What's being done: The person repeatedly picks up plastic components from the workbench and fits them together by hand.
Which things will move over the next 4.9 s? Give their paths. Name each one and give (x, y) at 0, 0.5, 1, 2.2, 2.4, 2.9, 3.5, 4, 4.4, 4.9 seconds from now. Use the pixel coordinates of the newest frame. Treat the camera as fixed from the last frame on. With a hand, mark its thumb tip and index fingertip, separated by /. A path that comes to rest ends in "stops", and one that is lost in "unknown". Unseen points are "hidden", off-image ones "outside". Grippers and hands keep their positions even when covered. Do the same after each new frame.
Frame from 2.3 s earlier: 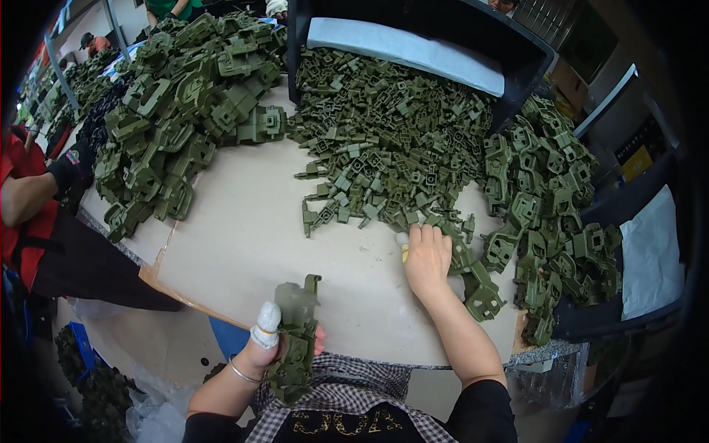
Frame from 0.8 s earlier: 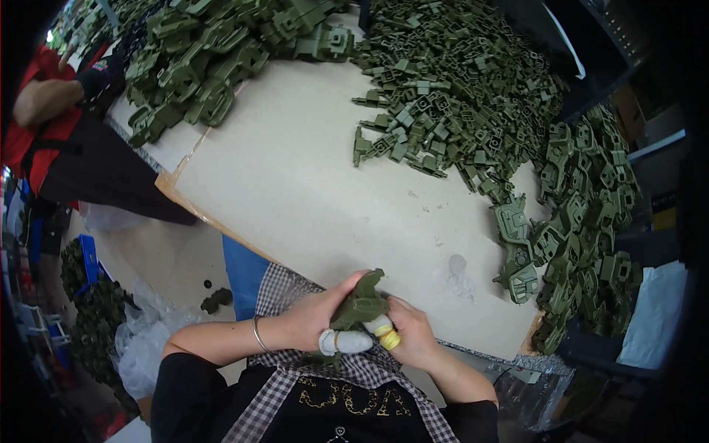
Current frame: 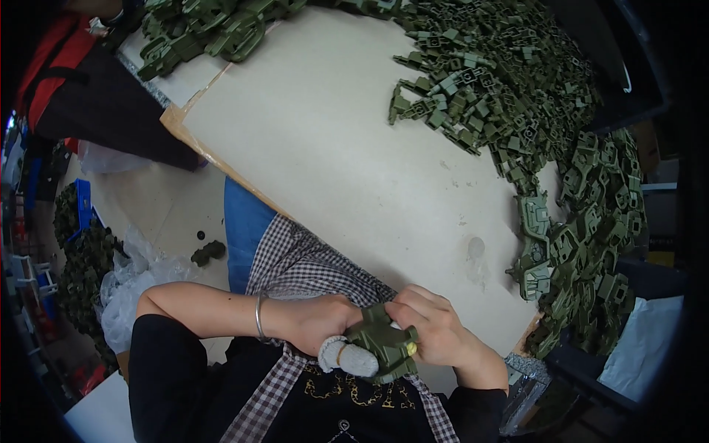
green plastic toy body half: (382, 343) (377, 210) (358, 169) (439, 287) (446, 274) (455, 264) (426, 215) (368, 191) (369, 188) (351, 192)
green plastic toy body half: (533, 246) (533, 246) (533, 246) (533, 246) (533, 246) (533, 246) (533, 246) (494, 239) (403, 201) (381, 209)
small green plastic axle piece: hidden (418, 202) (411, 146) hidden hidden hidden (470, 220) hidden hidden hidden
small green plastic axle piece: hidden hidden (406, 237) (396, 300) (394, 311) (404, 310) (403, 281) (402, 250) hidden hidden
left hand: (357, 363)/(353, 340) (321, 235)/(349, 237) (309, 210)/(347, 209) (391, 309)/(406, 244) (401, 300)/(401, 230) (398, 295)/(390, 231) (382, 259)/(407, 194) (334, 171)/(384, 167) (372, 217)/(396, 164) (359, 192)/(376, 164)
right hand: (392, 330)/(387, 307) (465, 207)/(471, 186) (422, 259)/(423, 238) (376, 282)/(380, 254) (362, 284)/(374, 255) (357, 279)/(362, 257) (394, 307)/(403, 276) (474, 287)/(497, 269) (370, 284)/(443, 234) (357, 286)/(426, 225)

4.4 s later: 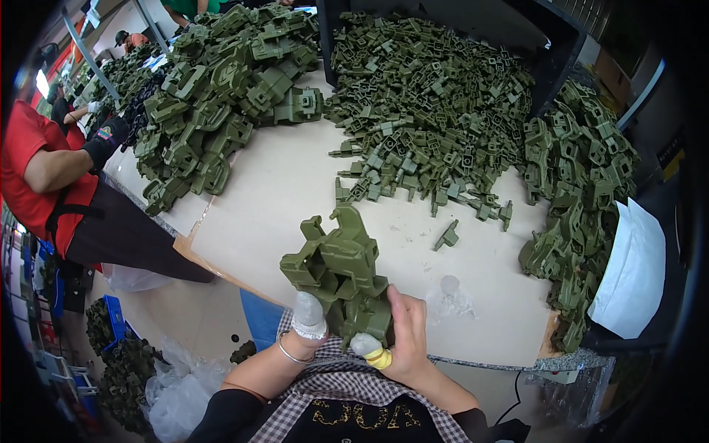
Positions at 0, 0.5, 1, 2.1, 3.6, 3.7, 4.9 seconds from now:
green plastic toy body half: (317, 271) (315, 276) (322, 260) (319, 272) (373, 274) (369, 274) hidden
green plastic toy body half: (357, 271) (342, 282) (348, 261) (326, 263) (374, 274) (370, 274) hidden
left hand: (311, 291)/(344, 245) (312, 276)/(335, 248) (325, 262)/(342, 243) (332, 284)/(336, 253) (328, 279)/(333, 250) (330, 280)/(334, 249) (163, 76)/(150, 70)
right hand: (352, 340)/(396, 286) (345, 345)/(377, 284) (355, 329)/(380, 265) (366, 315)/(372, 267) (358, 289)/(353, 255) (362, 276)/(353, 253) (459, 287)/(500, 253)

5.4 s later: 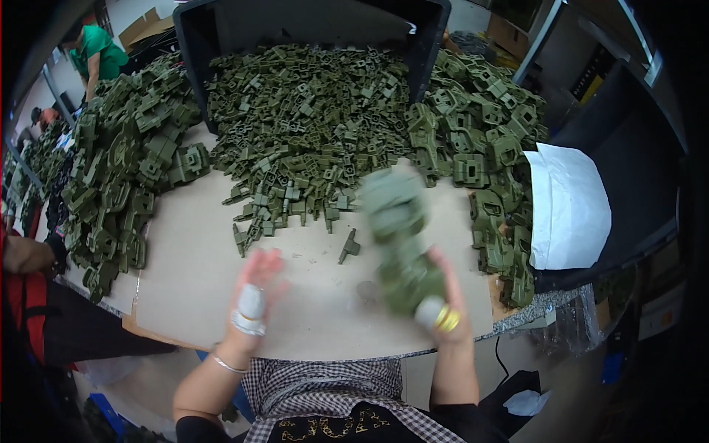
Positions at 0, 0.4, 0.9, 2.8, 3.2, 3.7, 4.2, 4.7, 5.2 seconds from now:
green plastic toy body half: (393, 244) (297, 337) (252, 354) (301, 372) (320, 380) (333, 355) (211, 296) (196, 288) (285, 322)
green plastic toy body half: (410, 241) (320, 333) (416, 247) hidden hidden (415, 279) stops
small green plastic axle piece: hidden hidden hidden hidden hidden hidden (232, 263) (217, 250) hidden
small green plastic axle piece: hidden hidden hidden hidden hidden hidden hidden (281, 270) (317, 359)
left hand: (253, 288)/(264, 253) (301, 340)/(298, 307) (216, 324)/(247, 310) (323, 388)/(320, 320) (336, 366)/(335, 361) (331, 354)/(336, 328) (205, 328)/(235, 319) (193, 327)/(221, 308) (291, 364)/(259, 320)
right hand: (419, 315)/(432, 252) (313, 362)/(313, 293) (421, 257)/(430, 222) (349, 342)/(327, 342) (382, 355)/(366, 345) (366, 315)/(360, 306) (291, 260)/(283, 238) (297, 273)/(289, 263) (282, 351)/(274, 332)

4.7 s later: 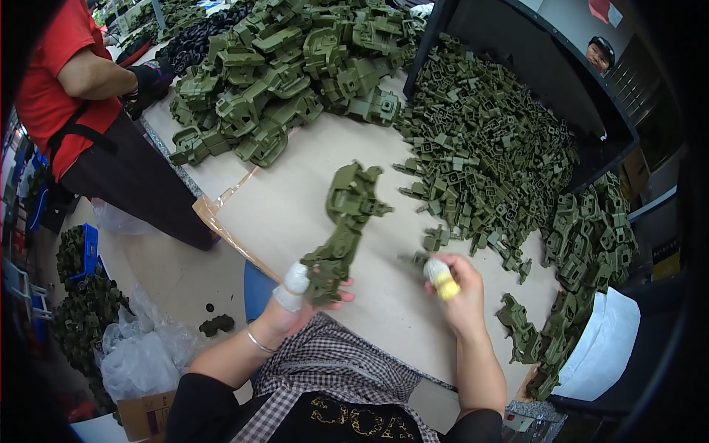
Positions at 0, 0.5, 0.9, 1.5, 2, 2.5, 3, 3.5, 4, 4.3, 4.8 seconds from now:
green plastic toy body half: (343, 233) (441, 321) (454, 335) (431, 290) (354, 270) (390, 283) (374, 287) (384, 269) (380, 264) (359, 281) (386, 283)
green plastic toy body half: (518, 329) (518, 329) (518, 329) (518, 329) (517, 325) (455, 298) (411, 299) (415, 278) (410, 271) (377, 277) (403, 277)
small green plastic axle piece: (418, 261) (409, 359) (413, 374) hidden hidden hidden hidden hidden hidden hidden hidden
left hand: (301, 265)/(335, 261) (393, 355)/(394, 302) (408, 368)/(412, 313) (378, 313)/(388, 282) (340, 269)/(365, 241) (376, 284)/(400, 255) (369, 292)/(394, 264) (398, 281)/(405, 261) (385, 276)/(395, 255) (370, 281)/(384, 261) (389, 326)/(385, 300)
right hand: (431, 273)/(430, 260) (381, 336)/(384, 315) (365, 337)/(372, 313) (399, 326)/(400, 316) (504, 351)/(535, 331) (417, 347)/(476, 313) (379, 347)/(435, 307) (386, 332)/(432, 292) (392, 321)/(440, 280) (399, 334)/(460, 286) (414, 320)/(436, 279)

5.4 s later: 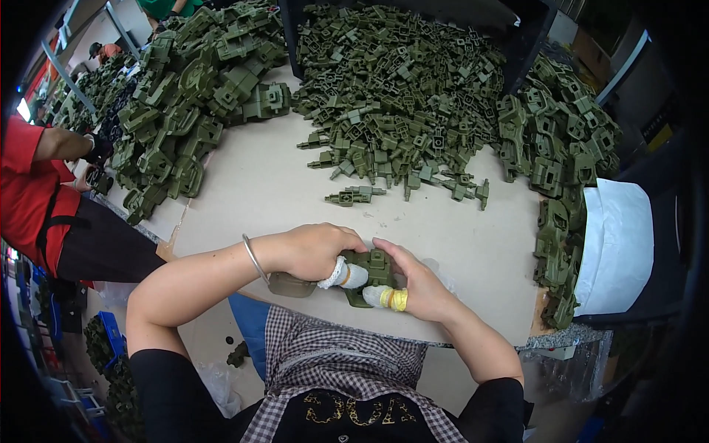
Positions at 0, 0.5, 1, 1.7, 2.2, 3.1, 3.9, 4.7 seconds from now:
green plastic toy body half: (338, 275) (337, 274) (342, 265) (345, 269) (351, 256) hidden hidden hidden
green plastic toy body half: (338, 275) (337, 276) (341, 265) (340, 269) (346, 257) hidden hidden hidden
green plastic toy body half: hidden hidden hidden hidden hidden hidden (372, 204) (280, 284)
green plastic toy body half: hidden hidden hidden hidden hidden hidden (389, 196) (459, 272)
left hand: (354, 278)/(360, 252) (352, 272)/(361, 247) (304, 275)/(309, 241) (314, 277)/(319, 251) (320, 261)/(324, 239) (147, 84)/(139, 70) (316, 247)/(329, 201) (235, 252)/(266, 238)
right hand: (373, 297)/(376, 243) (372, 291)/(370, 243) (350, 290)/(357, 238) (338, 283)/(337, 248) (344, 267)/(343, 232) (457, 243)/(466, 213) (426, 261)/(434, 230) (447, 255)/(464, 218)

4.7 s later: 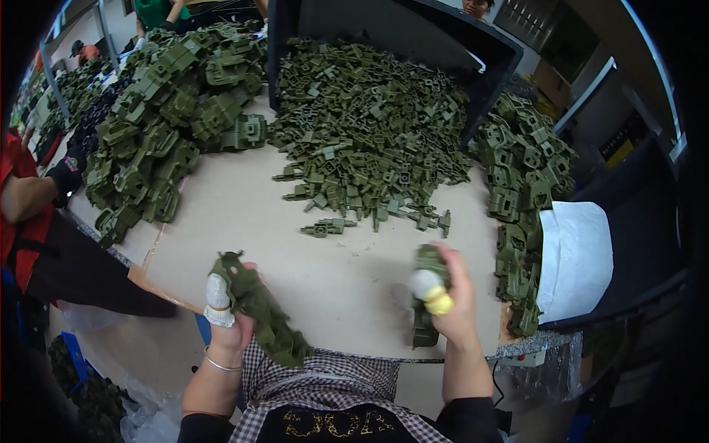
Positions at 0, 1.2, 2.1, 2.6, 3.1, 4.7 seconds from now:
green plastic toy body half: (261, 310) (305, 346) (344, 387) (307, 315) (255, 317) (368, 321)
green plastic toy body half: (428, 293) (380, 296) stops
small green plastic axle piece: hidden (335, 315) hidden hidden (277, 277) hidden
left hand: (218, 278)/(246, 265) (316, 330)/(321, 295) (336, 403)/(343, 380) (283, 335)/(307, 328) (215, 339)/(260, 336) (343, 367)/(330, 314)
right hand: (418, 278)/(431, 245) (356, 334)/(338, 315) (357, 379)/(354, 366) (367, 307)/(359, 288) (373, 231)/(369, 215) (344, 332)/(337, 313)

